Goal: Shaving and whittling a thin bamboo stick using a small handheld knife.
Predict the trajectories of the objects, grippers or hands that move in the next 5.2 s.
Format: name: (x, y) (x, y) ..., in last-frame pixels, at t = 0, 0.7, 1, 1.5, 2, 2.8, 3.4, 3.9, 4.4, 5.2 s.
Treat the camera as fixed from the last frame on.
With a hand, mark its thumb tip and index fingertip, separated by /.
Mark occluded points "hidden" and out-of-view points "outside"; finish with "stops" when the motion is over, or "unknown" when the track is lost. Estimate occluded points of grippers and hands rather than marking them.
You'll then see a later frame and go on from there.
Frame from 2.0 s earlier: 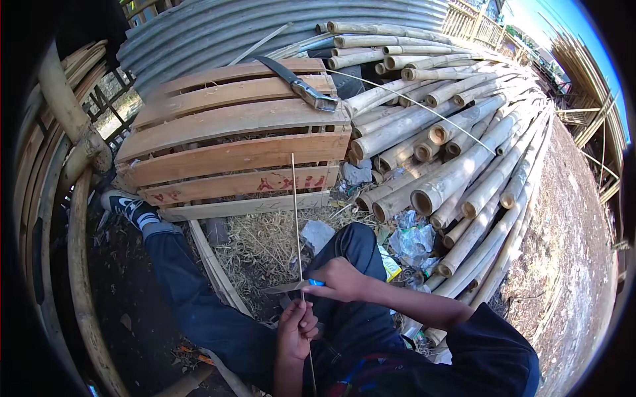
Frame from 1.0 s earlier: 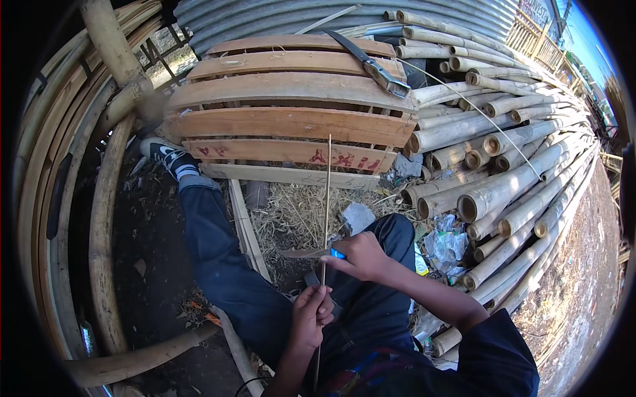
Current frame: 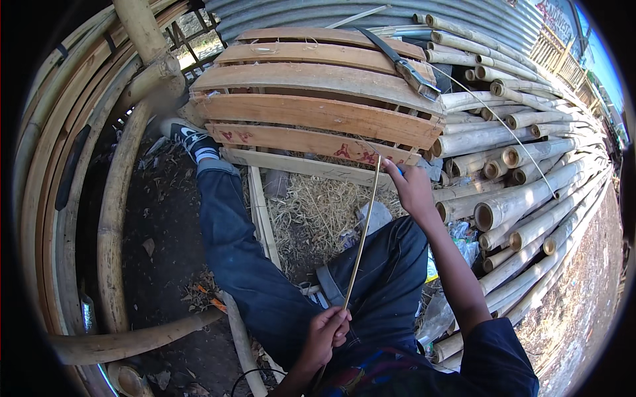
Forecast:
thin bamboo stick: (355, 273) (375, 261) (412, 248) (466, 237) (478, 50) (297, 137) (307, 141) (302, 129) (291, 137) (290, 165)
small knife with blue handle: (396, 168) (389, 227) (491, 143) (576, 154) (569, 183) (337, 197) (338, 197) (329, 269) (329, 222) (318, 227)
left hand: (343, 313)/(348, 319) (359, 297)/(367, 294) (328, 319)/(327, 302) (317, 307)/(319, 293) (237, 194)/(237, 183) (319, 300)/(332, 302) (327, 298)/(338, 302) (320, 279)/(327, 292) (309, 278)/(316, 294) (320, 294)/(326, 311)
right hand: (388, 163)/(396, 178) (401, 235)/(403, 219) (489, 154)/(486, 146) (571, 168)/(569, 152) (555, 186)/(562, 197) (312, 213)/(329, 217) (322, 209)/(333, 220) (325, 277)/(344, 275) (319, 228)/(342, 232) (308, 234)/(340, 230)

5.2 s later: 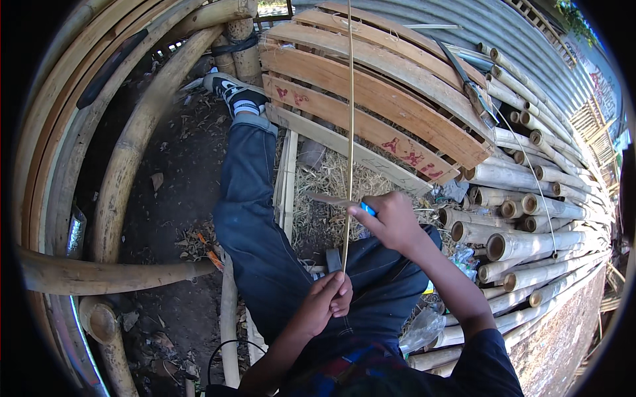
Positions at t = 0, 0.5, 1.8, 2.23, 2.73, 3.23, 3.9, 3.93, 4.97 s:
thin bamboo stick: (351, 139) (356, 133) (352, 150) (348, 151) (351, 144) (337, 146) (345, 151) (345, 147) (358, 124)
small knife with blue handle: (359, 206) (352, 234) (358, 227) (385, 171) (365, 225) (355, 213) (364, 213) (357, 234) (372, 166)
left hand: (340, 273)/(341, 292) (338, 269)/(338, 288) (335, 276)/(335, 300) (337, 281)/(339, 305) (344, 277)/(345, 301) (327, 261)/(329, 288) (346, 283)/(345, 309) (344, 280)/(344, 304) (350, 279)/(351, 302)
right hand: (350, 210)/(376, 216) (344, 242)/(372, 236) (349, 237)/(376, 228) (372, 176)/(390, 193) (359, 227)/(380, 230) (342, 224)/(367, 226) (355, 221)/(377, 221) (351, 232)/(374, 228) (352, 187)/(359, 197)

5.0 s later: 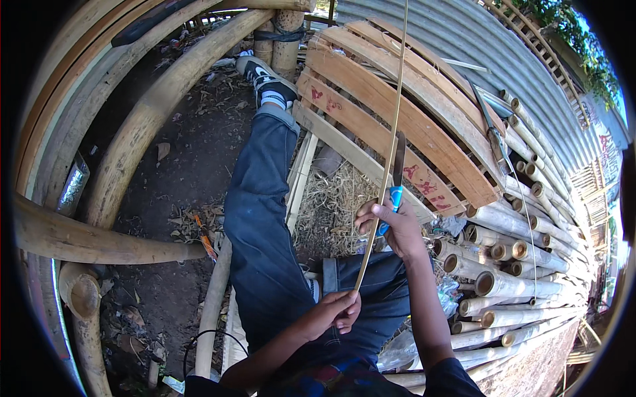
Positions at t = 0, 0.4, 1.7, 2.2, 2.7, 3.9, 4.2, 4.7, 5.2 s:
thin bamboo stick: (393, 144) (399, 143) (394, 154) (385, 160) (387, 163) (384, 186) (386, 187) (389, 192) (381, 197)
small knife with blue handle: (396, 187) (400, 197) (416, 188) (374, 235) (382, 223) (370, 233) (359, 260) (400, 204) (413, 183)
left hand: (353, 290)/(350, 312) (349, 265)/(358, 279) (356, 286)/(356, 302) (339, 297)/(339, 312) (335, 305)/(333, 320) (344, 262)/(345, 280) (343, 269)/(341, 288) (344, 283)/(341, 302) (336, 288)/(334, 306)
right hand: (375, 202)/(377, 213) (385, 202)/(386, 222) (403, 195)/(410, 211) (372, 230)/(392, 235) (375, 230)/(390, 228) (363, 238)/(379, 241) (356, 260)/(373, 252) (390, 204)/(403, 219) (402, 184)/(415, 199)

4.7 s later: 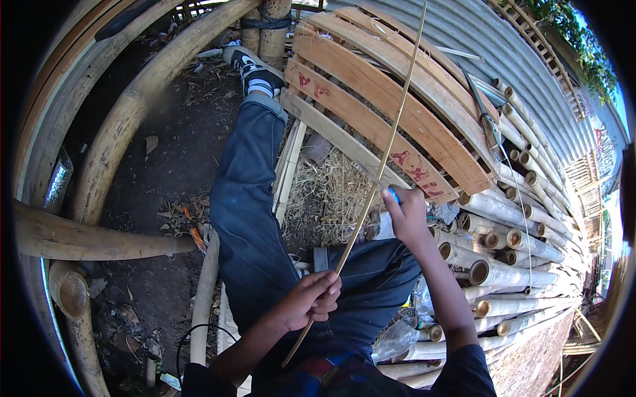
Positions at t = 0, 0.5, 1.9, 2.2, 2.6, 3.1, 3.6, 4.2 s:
thin bamboo stick: (379, 179) (371, 184) hidden (374, 177) (373, 178) (394, 203) (373, 195) (360, 191)
small knife with blue handle: (391, 192) (403, 171) (386, 213) (379, 203) (408, 156) (414, 172) (386, 223) (402, 153)
right hand: (380, 192)/(394, 207) (392, 171)/(405, 187) (379, 216)/(401, 216) (373, 206)/(394, 209) (389, 173)/(408, 183) (405, 165)/(417, 183) (355, 241)/(369, 243) (375, 162)/(389, 172)

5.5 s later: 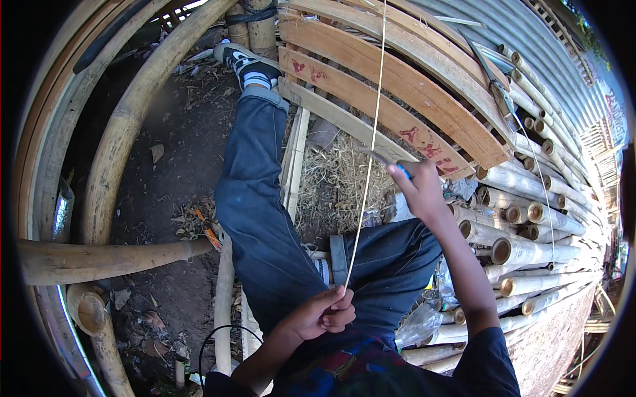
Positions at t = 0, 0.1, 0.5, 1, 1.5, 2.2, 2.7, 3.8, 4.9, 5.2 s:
thin bamboo stick: (373, 147) (376, 143) (388, 159) (385, 169) (383, 165) (382, 175) (384, 189) (379, 192) (384, 179) (383, 174)
small knife with blue handle: (396, 167) (362, 242) (418, 123) (400, 181) (369, 235) (362, 249) (374, 224) (373, 226) (423, 138) (395, 183)
left hand: (339, 285)/(330, 310) (338, 280)/(330, 305) (337, 302)/(330, 323) (348, 248)/(366, 274) (354, 243)/(350, 263) (348, 249)/(339, 278) (349, 256)/(338, 285) (341, 258)/(329, 286) (343, 267)/(331, 294) (343, 265)/(332, 292)
right hand: (387, 168)/(403, 184) (352, 253)/(377, 241) (417, 126)/(407, 151) (369, 198)/(391, 207) (362, 243)/(382, 243) (354, 250)/(381, 241) (362, 233)/(390, 229) (363, 235)/(385, 231) (420, 141)/(427, 169) (384, 187)/(402, 196)

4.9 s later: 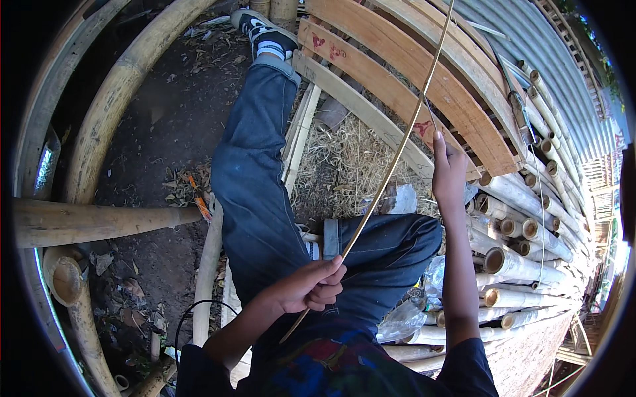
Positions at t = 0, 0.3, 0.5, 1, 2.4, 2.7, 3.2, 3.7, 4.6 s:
thin bamboo stick: (393, 169) (393, 163) (392, 152) (395, 145) (386, 130) (388, 133) (391, 138) (369, 138) (361, 154)
small knife with blue handle: (437, 134) (403, 175) (417, 159) (385, 183) (418, 135) (357, 229) (353, 229) (387, 141) (349, 194)
left hand: (338, 254)/(322, 282) (338, 252)/(323, 280) (334, 249)/(319, 278) (324, 262)/(312, 288) (324, 243)/(310, 271) unknown
right hand: (433, 136)/(436, 165) (392, 177)/(407, 189) (408, 150)/(416, 174) (376, 188)/(403, 191) (410, 133)/(419, 154) (353, 231)/(377, 224) (347, 238)/(376, 227) (375, 145)/(396, 158) (343, 199)/(374, 189)

